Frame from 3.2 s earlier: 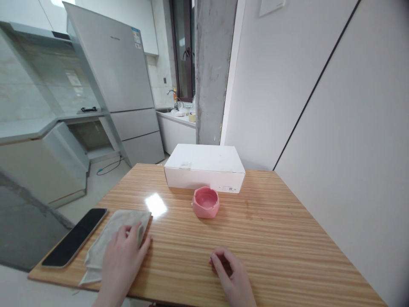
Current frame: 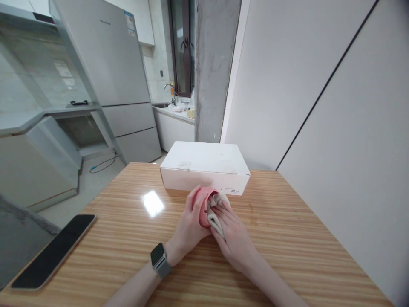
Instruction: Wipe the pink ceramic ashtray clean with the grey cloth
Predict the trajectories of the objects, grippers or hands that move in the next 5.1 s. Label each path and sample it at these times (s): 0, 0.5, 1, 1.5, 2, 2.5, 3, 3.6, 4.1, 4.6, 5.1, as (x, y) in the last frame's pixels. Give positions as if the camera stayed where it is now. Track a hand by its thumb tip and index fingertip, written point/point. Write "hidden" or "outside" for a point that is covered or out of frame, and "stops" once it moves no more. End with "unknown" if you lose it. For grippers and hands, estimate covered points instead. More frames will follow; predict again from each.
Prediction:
pink ceramic ashtray: (206, 207) (210, 207) (214, 213) (215, 214) (212, 222) (210, 224) (212, 215) (211, 234) (212, 221) (211, 216) (209, 229)
grey cloth: (217, 213) (220, 225) (224, 231) (224, 230) (222, 231) (218, 234) (220, 222) (221, 238) (220, 227) (215, 236) (224, 236)
left hand: (212, 221)/(206, 192) (212, 220)/(210, 195) (222, 240)/(212, 197) (225, 241)/(206, 193) (204, 201)/(221, 207) (202, 202)/(213, 209) (201, 204)/(216, 206) (206, 204)/(223, 218) (202, 202)/(216, 207) (194, 208)/(205, 210) (202, 200)/(219, 208)
right hand: (212, 228)/(204, 209) (215, 229)/(204, 228) (218, 230)/(208, 234) (217, 229)/(211, 232) (218, 239)/(215, 248) (215, 246)/(210, 254) (214, 233)/(207, 237) (216, 246)/(216, 259) (213, 237)/(205, 245) (209, 242)/(203, 246) (217, 227)/(215, 230)

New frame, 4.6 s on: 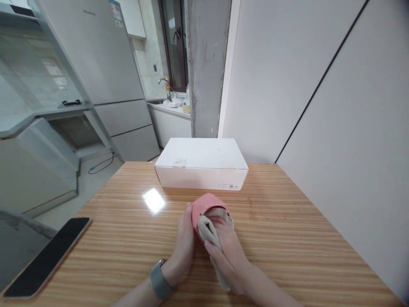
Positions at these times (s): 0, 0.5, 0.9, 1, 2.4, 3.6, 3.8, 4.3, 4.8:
pink ceramic ashtray: (209, 213) (207, 227) (208, 232) (210, 224) (212, 217) (211, 220) (212, 217) (214, 218) (210, 228)
grey cloth: (212, 235) (221, 234) (223, 242) (223, 237) (220, 238) (217, 244) (220, 237) (224, 236) (227, 240)
left hand: (190, 206)/(203, 207) (199, 197)/(217, 204) (202, 200)/(219, 209) (200, 199)/(215, 205) (200, 199)/(212, 202) (200, 199)/(218, 205) (199, 200)/(219, 203) (202, 204)/(215, 206) (202, 201)/(216, 206)
right hand: (206, 241)/(200, 245) (214, 225)/(213, 228) (213, 228)/(217, 233) (213, 225)/(218, 232) (213, 219)/(217, 233) (210, 224)/(216, 239) (212, 218)/(218, 230) (220, 214)/(223, 225) (218, 220)/(223, 228)

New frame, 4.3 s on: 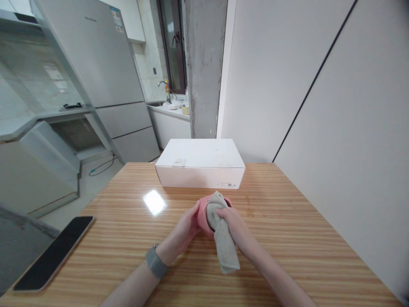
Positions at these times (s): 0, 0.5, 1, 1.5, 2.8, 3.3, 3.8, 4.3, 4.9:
pink ceramic ashtray: (213, 215) (209, 224) (212, 212) (211, 211) (210, 215) (215, 214) (213, 217) (217, 212) (212, 215)
grey cloth: (222, 230) (224, 233) (226, 227) (224, 228) (225, 231) (232, 228) (221, 237) (226, 227) (219, 239)
left hand: (201, 202)/(214, 204) (201, 198)/(215, 203) (203, 202)/(214, 201) (198, 199)/(216, 200) (200, 199)/(217, 200) (207, 206)/(221, 204) (201, 199)/(220, 206) (205, 203)/(222, 202) (198, 197)/(220, 206)
right hand: (218, 210)/(221, 220) (216, 215)/(221, 223) (219, 210)/(222, 217) (217, 211)/(222, 221) (219, 212)/(222, 221) (226, 206)/(229, 213) (212, 222)/(220, 237) (221, 208)/(224, 221) (212, 223)/(219, 234)

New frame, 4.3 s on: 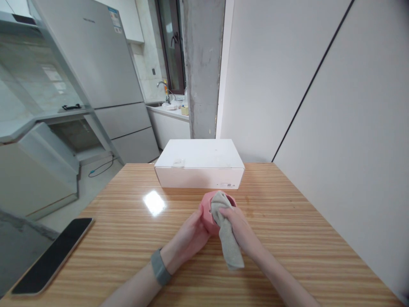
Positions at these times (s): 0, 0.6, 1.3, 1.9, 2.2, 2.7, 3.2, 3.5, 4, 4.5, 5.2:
pink ceramic ashtray: (216, 212) (212, 216) (212, 216) (208, 225) (210, 219) (208, 214) (206, 225) (209, 219) (209, 217) (206, 225) (209, 213)
grey cloth: (226, 228) (219, 240) (224, 234) (214, 244) (215, 242) (219, 234) (214, 244) (217, 237) (223, 232) (222, 238) (224, 234)
left hand: (205, 204)/(221, 203) (198, 198)/(220, 206) (201, 204)/(216, 205) (198, 200)/(210, 208) (198, 200)/(209, 205) (197, 198)/(210, 200) (199, 198)/(209, 208) (199, 197)/(209, 202) (198, 199)/(206, 200) (202, 199)/(214, 205) (200, 202)/(212, 202)
right hand: (220, 209)/(223, 222) (212, 224)/(218, 235) (216, 217)/(221, 228) (206, 234)/(210, 243) (207, 227)/(213, 236) (215, 214)/(217, 220) (207, 229)/(214, 238) (210, 218)/(213, 225) (218, 207)/(218, 214) (214, 214)/(214, 219) (220, 210)/(218, 216)

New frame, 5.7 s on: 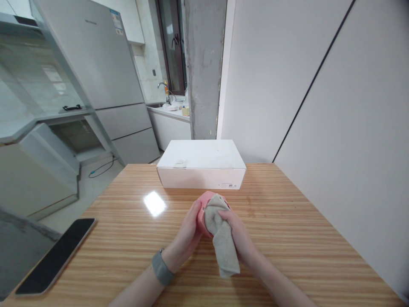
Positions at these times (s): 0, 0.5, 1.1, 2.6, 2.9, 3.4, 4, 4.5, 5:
pink ceramic ashtray: (212, 213) (214, 210) (212, 213) (213, 218) (211, 217) (207, 210) (200, 208) (208, 211) (207, 210)
grey cloth: (222, 234) (225, 231) (219, 234) (228, 194) (226, 196) (225, 199) (222, 202) (226, 199) (225, 198)
left hand: (202, 200)/(218, 202) (204, 203)/(214, 201) (200, 200)/(219, 205) (199, 203)/(216, 204) (196, 200)/(214, 202) (192, 199)/(200, 193) (192, 199)/(195, 192) (196, 202)/(210, 197) (204, 211)/(198, 192)
right hand: (219, 211)/(216, 216) (223, 209)/(221, 215) (216, 213)/(215, 221) (229, 196)/(224, 192) (226, 198)/(222, 193) (225, 198)/(221, 193) (223, 200)/(220, 194) (227, 196)/(222, 192) (226, 196)/(220, 192)

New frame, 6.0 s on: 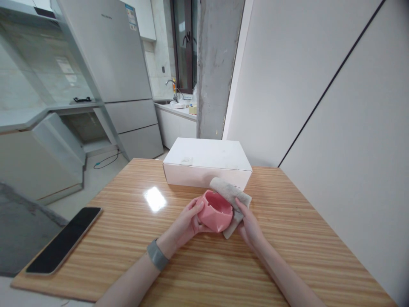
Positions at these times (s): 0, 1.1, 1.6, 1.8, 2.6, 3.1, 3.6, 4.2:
left hand: (204, 203)/(209, 198) (208, 210)/(203, 191) (212, 216)/(204, 197) (206, 207)/(206, 198) (210, 213)/(210, 196) (212, 214)/(207, 191) (205, 203)/(208, 192) (211, 212)/(207, 194)

